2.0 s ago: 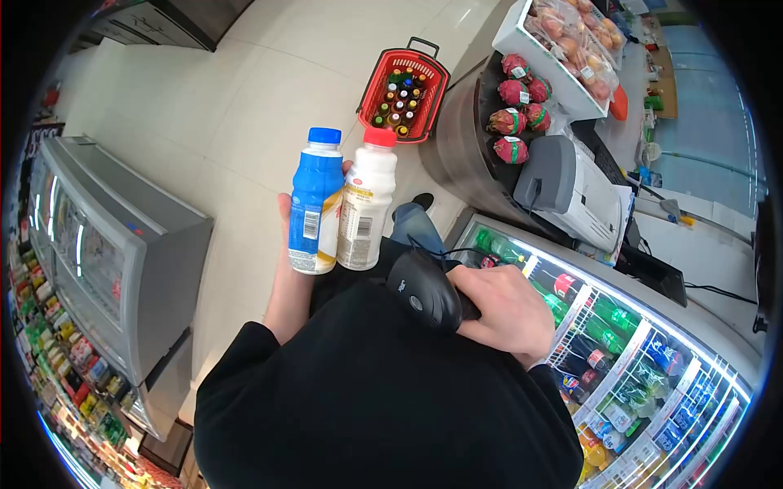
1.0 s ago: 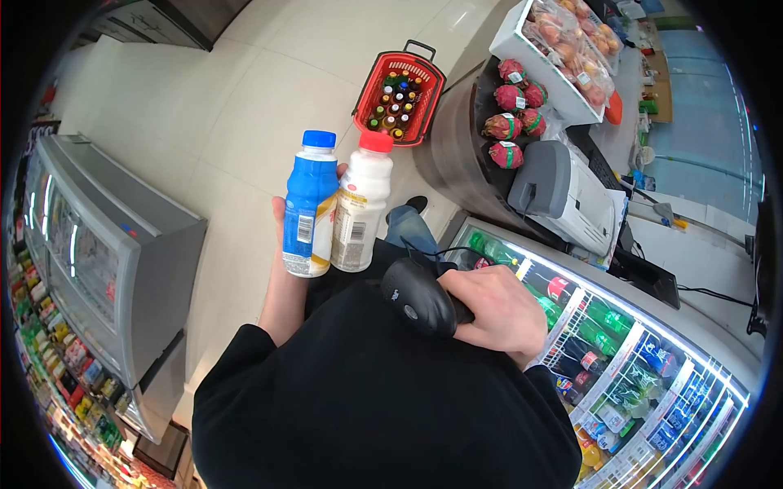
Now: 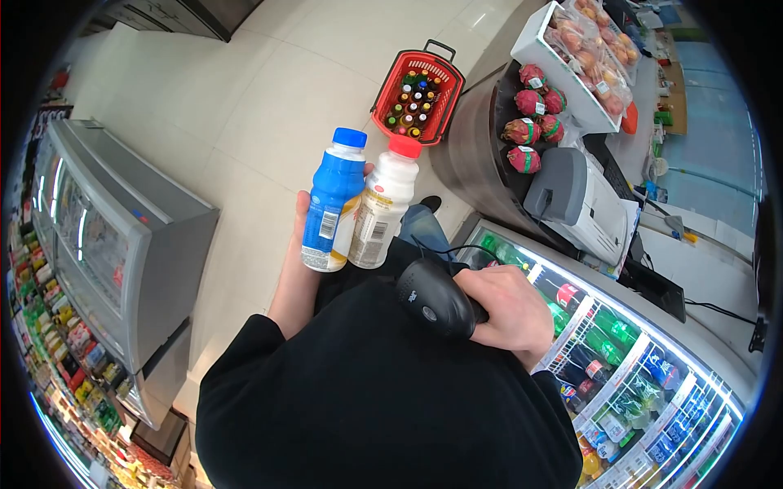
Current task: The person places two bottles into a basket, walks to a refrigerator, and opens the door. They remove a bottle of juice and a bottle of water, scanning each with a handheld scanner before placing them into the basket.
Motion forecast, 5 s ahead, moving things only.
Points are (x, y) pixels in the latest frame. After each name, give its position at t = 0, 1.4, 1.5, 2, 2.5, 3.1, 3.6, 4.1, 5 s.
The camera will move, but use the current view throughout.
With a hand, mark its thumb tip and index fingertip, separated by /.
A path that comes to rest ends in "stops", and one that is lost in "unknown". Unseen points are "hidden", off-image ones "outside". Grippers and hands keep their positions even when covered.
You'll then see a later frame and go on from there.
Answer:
blue bottle with blue cap: (334, 203) (387, 100) (391, 76) (370, 19) (395, 61) (397, 107) (395, 118) stops
white bottle with red cap: (385, 205) (441, 110) (460, 83) (478, 59) (445, 82) (423, 121) (417, 128) stops
black handheld barcode scanner: (437, 298) (498, 15) (516, 9) (518, 29) (474, 60) (431, 111) (419, 119) (419, 120) (426, 132)
left hand: (290, 192)/(366, 164) (386, 30)/(439, 60) (400, 7)/(442, 34) outside (409, 42)/(398, 34) (401, 100)/(400, 89) (399, 116)/(400, 106) (399, 124)/(401, 116) (411, 88)/(408, 78)
right hand: (457, 320)/(460, 296) (501, 33)/(480, 18) (515, 27)/(497, 10) (508, 31)/(519, 32) (466, 64)/(478, 65) (424, 115)/(436, 115) (413, 126)/(426, 122) (412, 125)/(423, 124) (422, 134)/(427, 139)

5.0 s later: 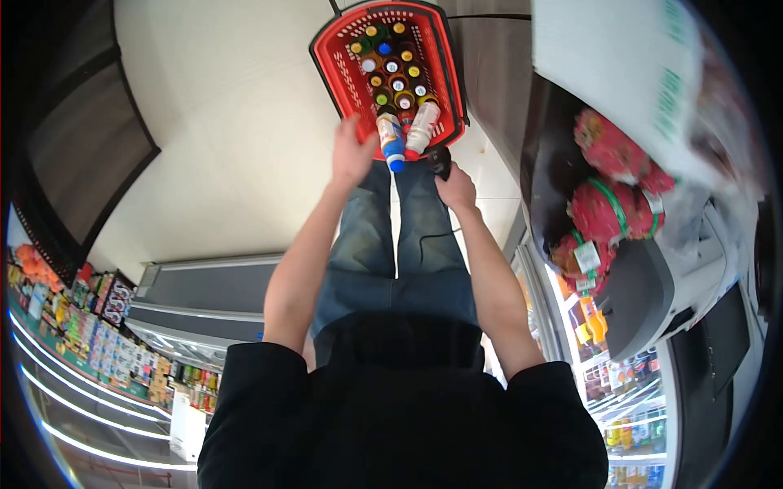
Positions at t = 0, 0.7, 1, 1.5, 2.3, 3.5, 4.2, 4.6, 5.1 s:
black handheld barcode scanner: (439, 161) (458, 284) (431, 319) (398, 336) hidden (405, 367) (465, 406) (492, 421) (504, 430)
right hand: (436, 177)/(447, 168) (439, 290)/(444, 289) (417, 319)/(417, 321) (388, 338)/(386, 335) (374, 345)/(368, 337) (407, 367)/(402, 366) (465, 407)/(463, 404) (489, 423)/(493, 420) (501, 431)/(506, 431)

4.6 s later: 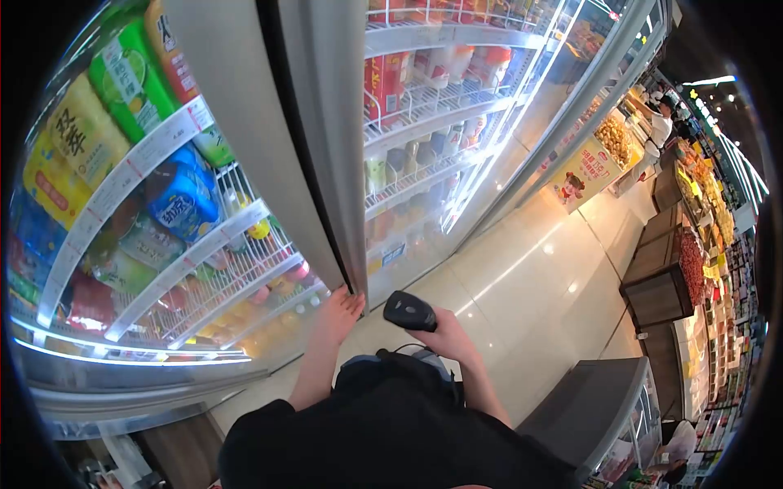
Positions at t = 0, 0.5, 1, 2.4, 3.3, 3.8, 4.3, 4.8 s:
black handheld barcode scanner: (410, 313) (372, 281) (357, 291) (342, 292) (451, 382) (529, 403) (554, 416) (566, 368)
glass refrigerator door: (443, 134) (409, 130) (406, 149) (424, 151) (530, 186) (596, 213) (603, 241) (589, 252)
left hand: (342, 288)/(351, 289) (350, 281)/(360, 273) (353, 290)/(361, 277) (331, 284)/(340, 275) (407, 339)/(416, 325) (495, 388)/(501, 368) (543, 400)/(544, 374) (565, 371)/(572, 372)
right hand: (410, 332)/(408, 309) (378, 299)/(367, 272) (367, 310)/(359, 282) (351, 306)/(350, 282) (451, 394)/(449, 375) (524, 409)/(527, 393) (552, 429)/(553, 421) (557, 385)/(558, 376)

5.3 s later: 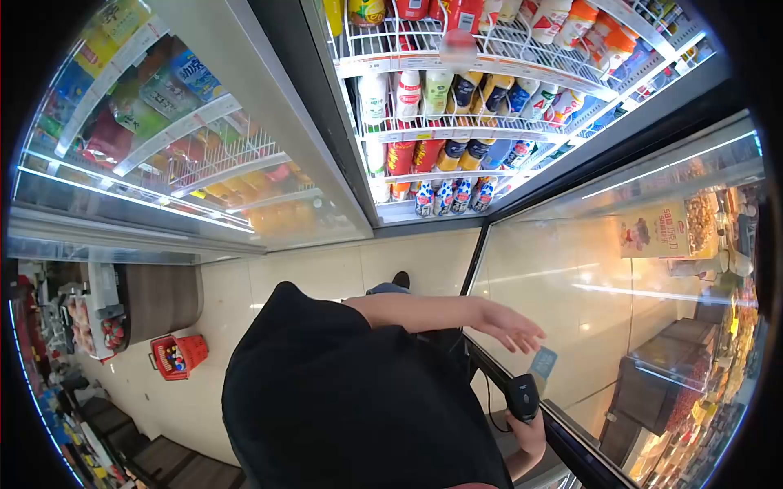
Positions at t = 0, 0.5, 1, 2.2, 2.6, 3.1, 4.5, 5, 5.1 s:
black handheld barcode scanner: (522, 397) (516, 372) (531, 344) (540, 285) (533, 305) (549, 316) (508, 345) (488, 376) (479, 379)
glass refrigerator door: (612, 306) (625, 298) (628, 302) (667, 287) (667, 287) (667, 287) (667, 287) (641, 303) (640, 301)
orange and white drink bottle: (612, 46) (612, 46) (612, 46) (612, 46) (612, 46) (616, 52) (606, 175) (509, 249) (488, 267)
left hand: (539, 331)/(543, 339) (522, 299)/(532, 310) (512, 284)/(526, 291) (501, 270)/(513, 249) (613, 104)/(611, 63) (623, 64)/(605, 27) (613, 185)/(611, 156) (500, 221)/(526, 232) (474, 237)/(513, 252)
right hand: (504, 416)/(510, 406) (506, 390)/(508, 389) (516, 354)/(521, 349) (518, 295)/(523, 289) (521, 316)/(531, 303) (535, 328)/(547, 318) (496, 360)/(505, 350) (482, 394)/(490, 383) (475, 399)/(483, 382)

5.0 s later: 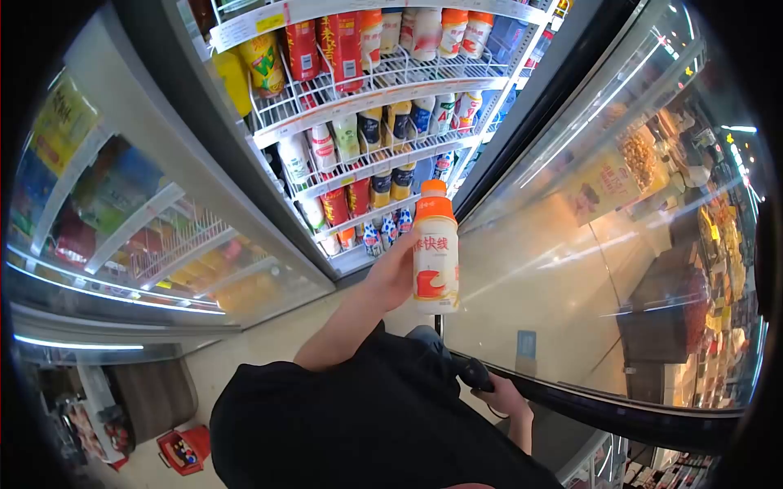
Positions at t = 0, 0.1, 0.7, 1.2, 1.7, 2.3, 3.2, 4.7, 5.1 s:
black handheld barcode scanner: (473, 374) (466, 379) (480, 436) (488, 410) (407, 353) (338, 302) (348, 279) (479, 315) (459, 333)
glass refrigerator door: (593, 251) (591, 249) (625, 269) (604, 192) (551, 154) (465, 125) (435, 101) (402, 165) (402, 165)
orange and white drink bottle: (436, 248) (422, 271) (457, 400) (387, 410) (304, 345) (242, 298) (261, 298) (411, 323) (389, 332)
left hand: (414, 226)/(446, 229) (397, 247)/(439, 249) (439, 400)/(483, 379) (378, 436)/(407, 393) (290, 374)/(325, 330) (231, 301)/(254, 285) (236, 290)/(274, 280) (402, 320)/(412, 310) (376, 337)/(394, 318)
right hand: (474, 392)/(479, 379) (468, 398)/(471, 381) (472, 452)/(475, 440) (469, 418)/(472, 401) (385, 366)/(388, 334) (322, 315)/(322, 296) (334, 296)/(331, 277) (469, 338)/(467, 327) (458, 348)/(461, 343)

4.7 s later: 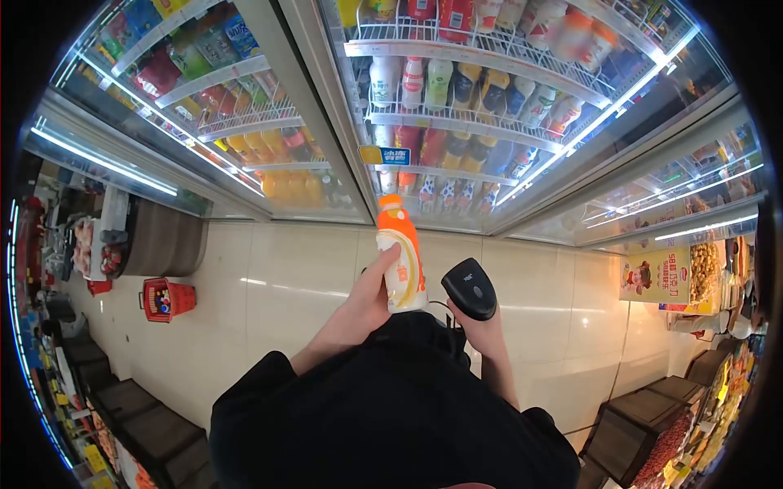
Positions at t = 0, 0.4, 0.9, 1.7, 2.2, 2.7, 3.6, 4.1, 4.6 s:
black handheld barcode scanner: (470, 289) (441, 293) (453, 307) (304, 337) (200, 348) (159, 342) (127, 285) (111, 300) (107, 316)
orange and white drink bottle: (401, 256) (377, 252) (372, 257) (226, 297) (158, 332) (144, 356) (124, 309) (109, 323) (109, 340)
left hand: (393, 245)/(411, 246) (362, 247)/(389, 243) (355, 250)/(394, 244) (213, 307)/(244, 282) (150, 343)/(170, 317) (138, 365)/(149, 339) (118, 316)/(128, 299) (106, 328)/(112, 315) (105, 344)/(112, 332)
right hand: (448, 304)/(452, 294) (432, 307)/(437, 304) (440, 323)/(446, 313) (307, 352)/(304, 334) (203, 357)/(200, 346) (162, 343)/(157, 337) (128, 282)/(125, 283) (112, 301)/(111, 301) (107, 315)/(107, 315)

